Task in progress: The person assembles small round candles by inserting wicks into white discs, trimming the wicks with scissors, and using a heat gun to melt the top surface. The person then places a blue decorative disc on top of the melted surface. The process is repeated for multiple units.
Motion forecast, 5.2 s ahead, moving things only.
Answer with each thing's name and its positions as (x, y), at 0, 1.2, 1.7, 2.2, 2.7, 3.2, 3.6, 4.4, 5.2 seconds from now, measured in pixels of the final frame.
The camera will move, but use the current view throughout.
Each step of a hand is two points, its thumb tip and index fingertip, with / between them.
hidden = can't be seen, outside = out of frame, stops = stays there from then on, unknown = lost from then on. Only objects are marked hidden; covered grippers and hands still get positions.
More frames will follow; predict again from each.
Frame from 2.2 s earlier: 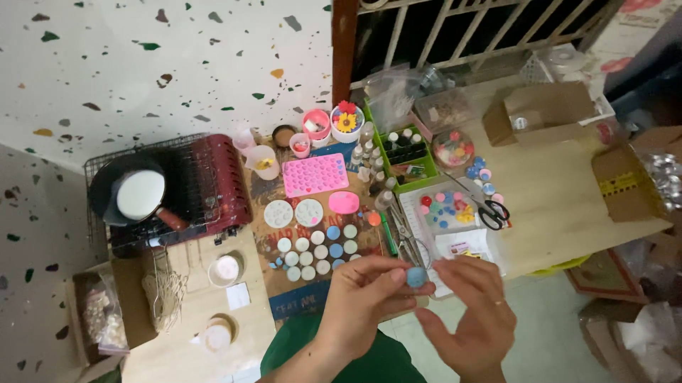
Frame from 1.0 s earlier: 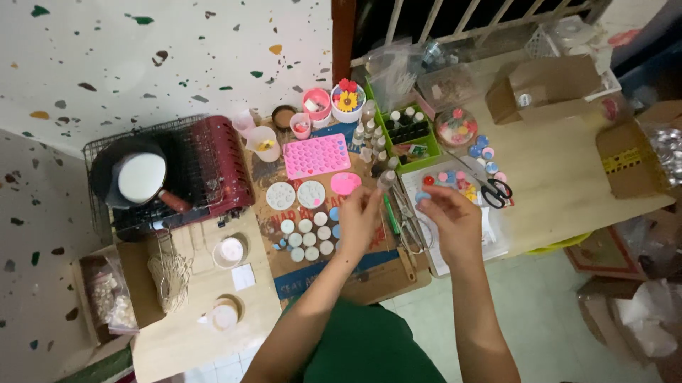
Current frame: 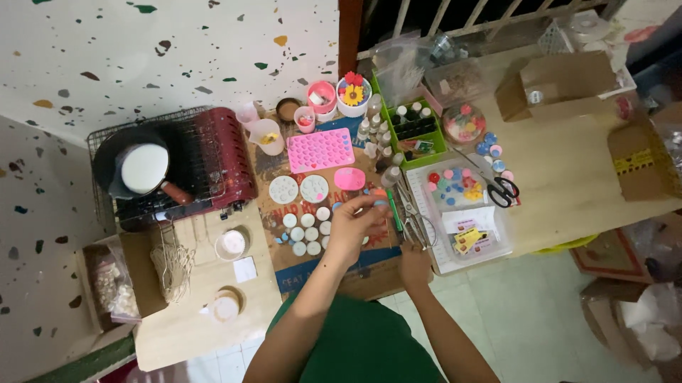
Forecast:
small blue decorative disc: (380, 204) (399, 222) (397, 232) (395, 242) (381, 208) (390, 220) (392, 223) (352, 197) (320, 207)
small knife with wooden handle: hidden (401, 231) (401, 231) (409, 246) (421, 214) (398, 221) (405, 234) (405, 232) hidden
left hand: (384, 208)/(382, 201) (386, 229)/(391, 218) (389, 233)/(391, 223) (388, 240)/(394, 231) (379, 210)/(380, 196) (384, 213)/(383, 205) (385, 221)/(386, 213) (342, 197)/(346, 191) (299, 211)/(290, 195)
right hand: (405, 253)/(408, 245) (414, 261)/(406, 225) (412, 262)/(408, 226) (416, 263)/(401, 228) (429, 242)/(423, 209) (409, 246)/(400, 209) (413, 247)/(399, 215) (399, 240)/(409, 226) (296, 222)/(291, 187)

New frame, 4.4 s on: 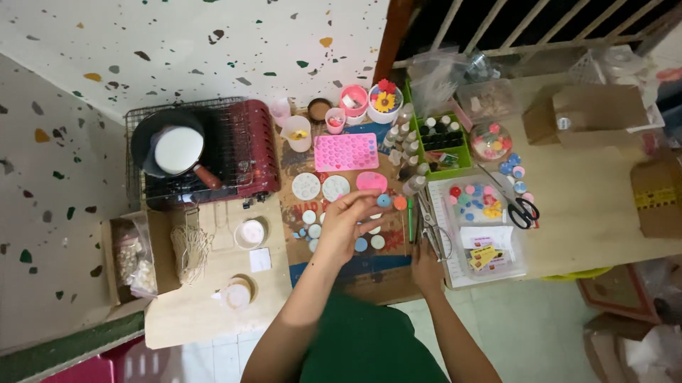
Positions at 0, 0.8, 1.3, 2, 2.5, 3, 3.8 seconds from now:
small blue decorative disc: (384, 200) (347, 206) (329, 209) (378, 228) (363, 208) (411, 230) (522, 380)
white round tealight candle: (309, 217) (309, 217) (309, 217) (318, 219) (341, 199) (377, 208) outside
small knife with wooden handle: (419, 243) hidden hidden hidden (403, 259) (403, 259) hidden
left hand: (374, 198)/(377, 193) (323, 208)/(316, 191) (298, 197)/(300, 206) (317, 226)/(315, 206) (342, 214)/(338, 190) (377, 217)/(381, 193) (532, 366)/outside
right hand: (413, 249)/(424, 237) (321, 218)/(321, 184) (330, 213)/(338, 183) (377, 231)/(396, 205) (363, 213)/(387, 177) (406, 245)/(458, 195) outside

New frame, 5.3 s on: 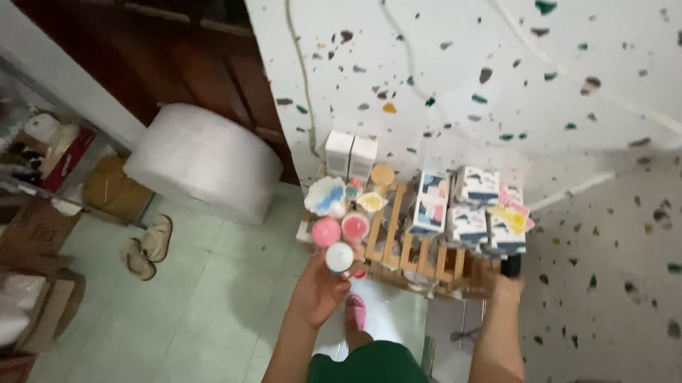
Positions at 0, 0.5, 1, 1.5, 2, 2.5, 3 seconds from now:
small blue decorative disc: hidden (351, 202) (384, 206) (398, 206) (392, 203) (400, 208) (397, 212)
white round tealight candle: (339, 257) (357, 189) (394, 194) (412, 192) (402, 188) (412, 195) (404, 192)
black heat gun with red nozzle: (511, 266) (518, 271) (596, 326) (554, 221) (541, 220) (549, 211) (534, 204)
left hand: (324, 256)/(347, 247) (345, 184)/(363, 179) (379, 183)/(405, 182) (397, 185)/(420, 184) (386, 179)/(409, 179) (393, 187)/(417, 185) (386, 183)/(411, 190)
right hand: (520, 277)/(508, 273) (527, 299)/(518, 298) (614, 319)/(677, 331) outside/(668, 198) (664, 224)/(623, 173) (663, 249)/(628, 194) (632, 196)/(617, 177)

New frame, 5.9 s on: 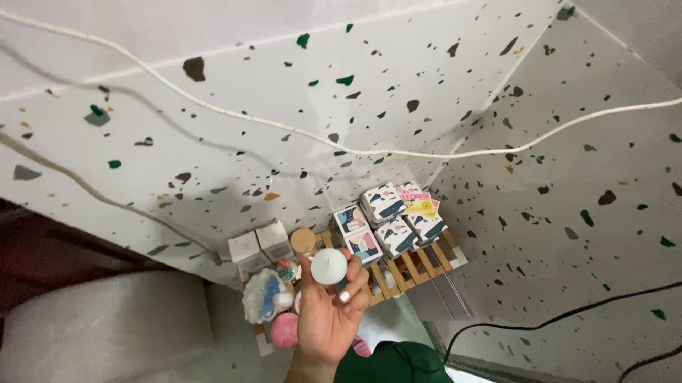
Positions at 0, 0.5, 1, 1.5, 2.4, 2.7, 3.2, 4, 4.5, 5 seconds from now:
small blue decorative disc: hidden (324, 271) (314, 247) (347, 256) (351, 271) (352, 273) (354, 275) (358, 278) stops
white round tealight candle: (328, 266) (308, 255) (299, 232) (345, 233) (353, 247) (354, 249) (355, 251) (360, 254) stops
black heat gun with red nozzle: hidden hidden outside (497, 233) (468, 231) stops
left hand: (303, 257)/(347, 253) (282, 256)/(320, 242) (272, 241)/(307, 216) (323, 234)/(351, 221) (338, 254)/(354, 244) (340, 256)/(352, 245) (341, 259)/(353, 245) (344, 259)/(359, 251) (333, 254)/(367, 253) (330, 254)/(366, 253)

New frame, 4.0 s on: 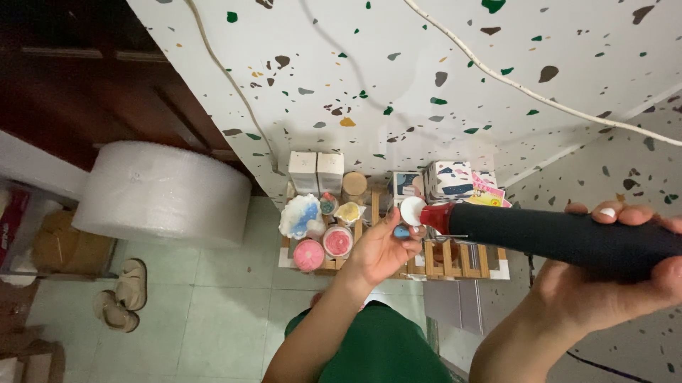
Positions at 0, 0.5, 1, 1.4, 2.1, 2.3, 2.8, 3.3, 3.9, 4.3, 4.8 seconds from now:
small blue decorative disc: (402, 232) (399, 235) (397, 235) (396, 234) (397, 236) (397, 237) (398, 238) (404, 241) (403, 234) (399, 238) (434, 207)
white round tealight candle: (413, 211) (410, 213) (407, 213) (406, 213) (407, 217) (407, 217) (409, 216) (403, 212) (394, 207) (396, 211) (419, 221)
black heat gun with red nozzle: (559, 235) (558, 236) (551, 234) (552, 233) (553, 235) (554, 236) (595, 236) (494, 251) (489, 259) stops
left hand: (395, 208)/(414, 207) (387, 200)/(421, 212) (383, 199)/(419, 213) (383, 197)/(420, 212) (384, 198)/(417, 215) (384, 198)/(414, 219) (392, 202)/(422, 216) (380, 201)/(421, 208) (373, 198)/(412, 201) (374, 201)/(426, 197) (397, 214)/(426, 217)
right hand: (681, 271)/(671, 226) (676, 265)/(668, 226) (666, 256)/(666, 224) (664, 250)/(659, 222) (664, 249)/(663, 222) (666, 249)/(667, 223) outside (488, 252)/(496, 262) (441, 258)/(448, 244) (396, 250)/(400, 227) (440, 214)/(435, 197)

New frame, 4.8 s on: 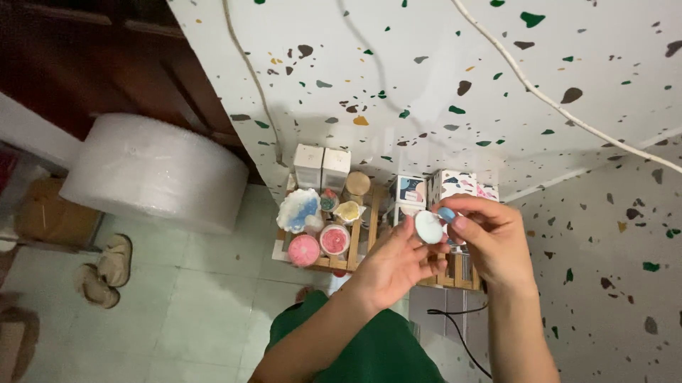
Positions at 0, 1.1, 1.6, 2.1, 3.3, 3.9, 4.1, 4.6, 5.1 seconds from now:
small blue decorative disc: (447, 214) (440, 219) (436, 227) (428, 229) (419, 229) (416, 228) (414, 234) (402, 241) (326, 270)
white round tealight candle: (428, 227) (431, 228) (425, 231) (422, 234) (418, 235) (419, 229) (415, 235) (402, 242) (326, 270)
left hand: (407, 217)/(434, 223) (412, 218)/(439, 223) (404, 216)/(438, 220) (400, 218)/(438, 221) (397, 217)/(430, 223) (403, 229)/(418, 219) (400, 231)/(408, 224) (400, 239)/(395, 228) (318, 271)/(316, 259)
right hand: (452, 221)/(448, 204) (439, 231)/(441, 208) (431, 242)/(437, 221) (422, 241)/(430, 226) (425, 236)/(426, 228) (454, 218)/(436, 212) (436, 227)/(424, 221) (406, 242)/(408, 228) (333, 260)/(325, 253)

